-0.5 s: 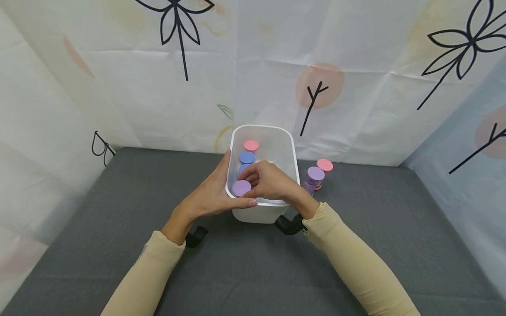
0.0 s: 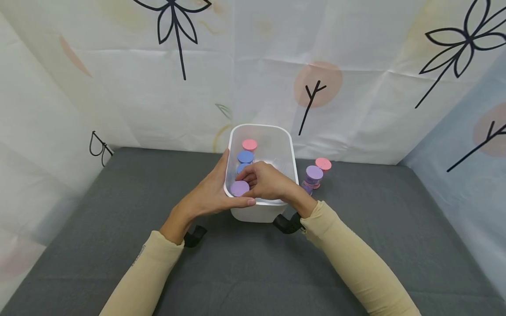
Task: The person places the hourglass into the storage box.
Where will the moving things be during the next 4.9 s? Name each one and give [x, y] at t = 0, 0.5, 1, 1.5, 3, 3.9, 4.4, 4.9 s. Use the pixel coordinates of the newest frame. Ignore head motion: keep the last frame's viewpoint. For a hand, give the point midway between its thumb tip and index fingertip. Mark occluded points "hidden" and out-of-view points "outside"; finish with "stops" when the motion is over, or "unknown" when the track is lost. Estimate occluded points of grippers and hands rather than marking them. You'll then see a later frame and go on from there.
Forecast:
purple hourglass: [310, 181] [310, 181] [310, 181] [310, 181] [310, 181] [302, 182] [302, 181] [324, 165]
right hand: [238, 191] [240, 191] [250, 182] [301, 167] [314, 176] [301, 175] [301, 172] [328, 155]

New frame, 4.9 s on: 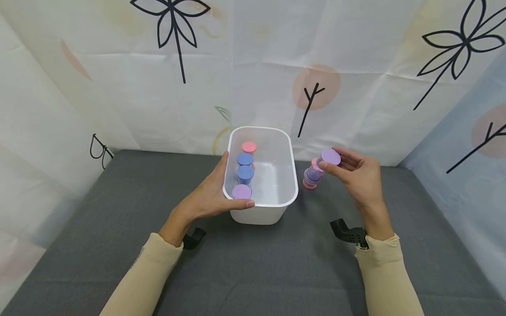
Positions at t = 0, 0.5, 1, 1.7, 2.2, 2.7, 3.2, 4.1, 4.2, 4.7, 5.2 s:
purple hourglass: [321, 167] [325, 156] [281, 148] [270, 152] [266, 156] [262, 161] [261, 166] stops
right hand: [327, 157] [334, 145] [284, 135] [267, 141] [260, 147] [256, 155] [256, 160] [264, 151] [272, 148] [318, 151] [323, 161]

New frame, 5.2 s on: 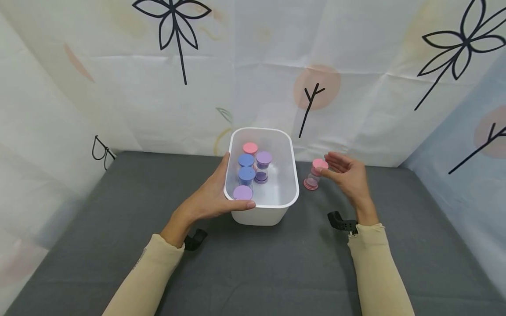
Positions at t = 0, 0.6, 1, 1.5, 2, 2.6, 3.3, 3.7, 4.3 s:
pink hourglass: [315, 175] [316, 173] [323, 158] hidden [285, 168] [273, 172] [266, 182] [262, 188] [261, 190]
right hand: [324, 162] [318, 164] [327, 152] [341, 141] [292, 158] [269, 169] [259, 179] [257, 187] [258, 190]

